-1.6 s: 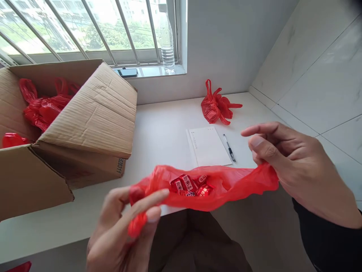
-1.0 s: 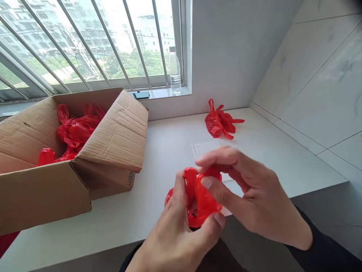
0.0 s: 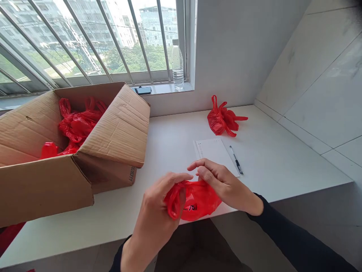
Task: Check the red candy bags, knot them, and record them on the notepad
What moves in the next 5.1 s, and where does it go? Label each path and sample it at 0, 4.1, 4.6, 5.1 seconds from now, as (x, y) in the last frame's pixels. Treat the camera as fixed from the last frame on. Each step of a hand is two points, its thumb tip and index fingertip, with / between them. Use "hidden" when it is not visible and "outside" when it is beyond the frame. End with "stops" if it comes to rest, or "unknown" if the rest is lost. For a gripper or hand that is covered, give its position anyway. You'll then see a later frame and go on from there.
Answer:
red plastic candy bag: (193, 201) hidden (54, 154) (26, 71)

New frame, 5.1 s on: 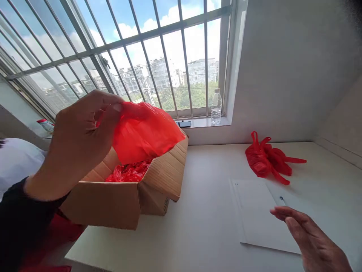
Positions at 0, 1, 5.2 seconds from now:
red plastic candy bag: (144, 132) (234, 263) (123, 181)
left hand: (117, 107)/(126, 110) (213, 247)/(218, 235) (132, 165)/(131, 162)
right hand: (283, 222)/(273, 210) (254, 262)/(243, 252) unknown

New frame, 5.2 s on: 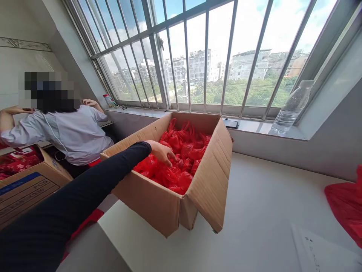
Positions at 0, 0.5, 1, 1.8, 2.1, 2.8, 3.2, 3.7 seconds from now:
red plastic candy bag: (156, 168) (161, 153) stops
red plastic candy bag: (346, 208) outside outside outside outside outside outside outside

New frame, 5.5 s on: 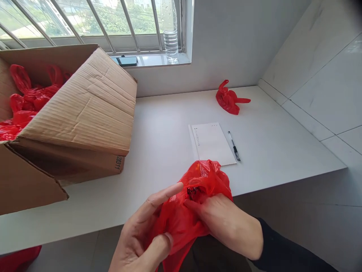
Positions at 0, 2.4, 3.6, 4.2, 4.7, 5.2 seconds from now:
red plastic candy bag: (192, 204) (192, 199) (195, 207) (182, 223) (191, 215) (191, 214)

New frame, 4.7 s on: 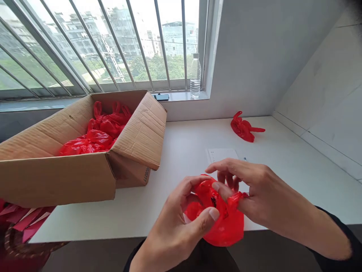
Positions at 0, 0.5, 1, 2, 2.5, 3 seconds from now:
red plastic candy bag: (219, 215) (220, 214) (226, 202) (212, 206) (206, 202) (205, 201)
left hand: (216, 207)/(213, 182) (204, 188)/(211, 198) (241, 189)/(247, 203) (197, 181)/(212, 169) (178, 202)/(184, 182) (205, 211)/(209, 191)
right hand: (219, 186)/(207, 177) (225, 175)/(225, 168) (226, 189)/(212, 175) (208, 180)/(198, 177) (232, 175)/(229, 181) (211, 199)/(206, 193)

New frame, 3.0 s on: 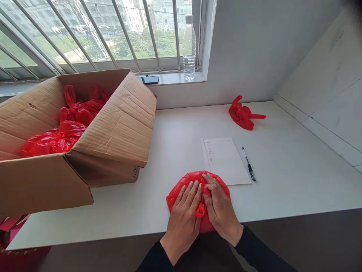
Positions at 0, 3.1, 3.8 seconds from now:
red plastic candy bag: (242, 116) (216, 129) (206, 198)
right hand: (205, 196)/(201, 190) (229, 147)/(226, 134) (217, 199)/(214, 201)

